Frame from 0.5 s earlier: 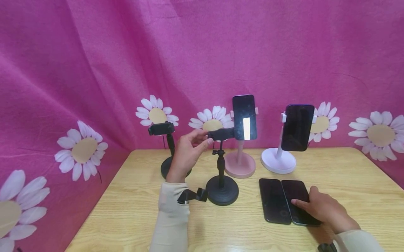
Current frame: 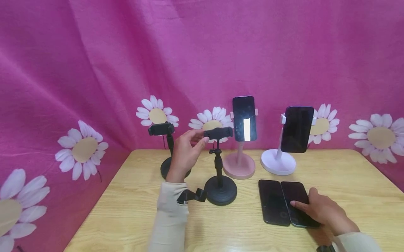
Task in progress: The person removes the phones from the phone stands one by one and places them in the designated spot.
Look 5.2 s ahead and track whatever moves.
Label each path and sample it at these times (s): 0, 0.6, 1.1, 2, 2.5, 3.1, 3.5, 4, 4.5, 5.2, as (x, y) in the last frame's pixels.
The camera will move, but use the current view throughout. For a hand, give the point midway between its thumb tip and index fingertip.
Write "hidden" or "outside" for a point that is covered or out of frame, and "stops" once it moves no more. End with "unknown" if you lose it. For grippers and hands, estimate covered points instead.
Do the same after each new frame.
black phone stand: (218, 165) (208, 152) (206, 148) stops
pink phone stand: (240, 147) (240, 147) (240, 147) (240, 147) (240, 147) (240, 147) (240, 147) (240, 147) (240, 151) (238, 164)
black phone with lilac edge: (244, 119) (244, 119) (244, 119) (244, 119) (244, 119) (244, 119) (244, 119) (243, 119) (244, 122) (241, 133)
left hand: (210, 134) (200, 122) (198, 119) (201, 120) (224, 129) (230, 125) (231, 127) (230, 128) (229, 129) (229, 132)

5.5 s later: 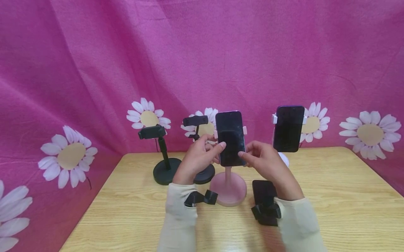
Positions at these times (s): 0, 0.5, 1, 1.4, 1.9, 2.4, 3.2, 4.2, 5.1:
pink phone stand: (228, 170) (226, 181) (224, 189) stops
black phone with lilac edge: (230, 139) (228, 148) (226, 155) (226, 156) (226, 156) (226, 157) (226, 156) (228, 156) (224, 159)
left hand: (223, 142) (221, 154) (221, 161) (222, 161) (219, 153) (215, 150) stops
right hand: (242, 153) (239, 164) (238, 170) (237, 172) (228, 167) (222, 164) (220, 157) (223, 158) (220, 161)

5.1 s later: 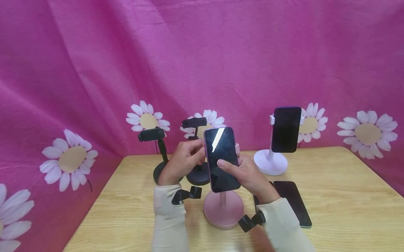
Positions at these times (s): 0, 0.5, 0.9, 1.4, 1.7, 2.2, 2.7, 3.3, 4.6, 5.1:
black phone with lilac edge: (222, 160) (220, 160) (218, 162) (218, 161) (221, 164) (263, 165) (295, 189) (315, 195) hidden (318, 204)
right hand: (219, 162) (217, 162) (216, 166) (216, 167) (219, 170) (257, 171) (289, 193) (309, 195) unknown

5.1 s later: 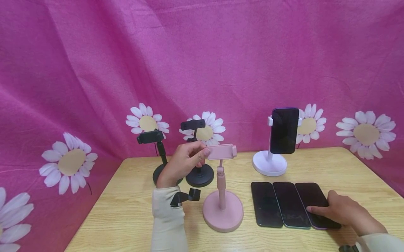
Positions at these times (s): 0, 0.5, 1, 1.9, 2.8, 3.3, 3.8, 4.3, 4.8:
pink phone stand: (222, 188) (221, 188) (224, 181) (233, 159) (234, 154) stops
left hand: (212, 153) (213, 154) (215, 148) (226, 128) (227, 125) (227, 123) (225, 125) (262, 133) (269, 133)

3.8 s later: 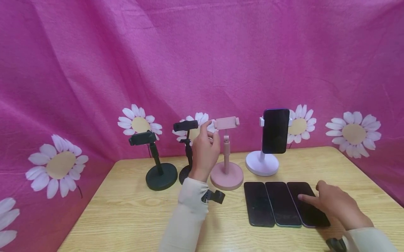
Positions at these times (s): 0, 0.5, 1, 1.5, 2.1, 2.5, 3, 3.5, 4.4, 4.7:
white phone stand: (263, 149) (263, 149) (266, 150) (265, 150) (264, 151) (265, 155) (255, 164) (223, 178) (214, 185) (214, 192)
black phone with blue-purple edge: (275, 131) (275, 131) (276, 131) (275, 131) (273, 128) (274, 127) (263, 132) (231, 147) (218, 159) (215, 163)
left hand: (218, 126) (254, 134) (261, 133) (259, 133) (255, 130) (254, 129) (238, 135) (207, 148) (190, 160) (186, 161)

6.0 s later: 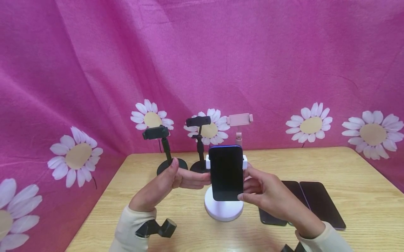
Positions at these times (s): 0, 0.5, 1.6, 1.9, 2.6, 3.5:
black phone with blue-purple edge: (227, 173) (227, 173) (226, 174) (227, 174) (228, 175) (230, 181)
left hand: (200, 165) (203, 164) (218, 162) stops
right hand: (237, 186) (231, 184) (217, 175) (217, 175) (218, 177) (223, 186)

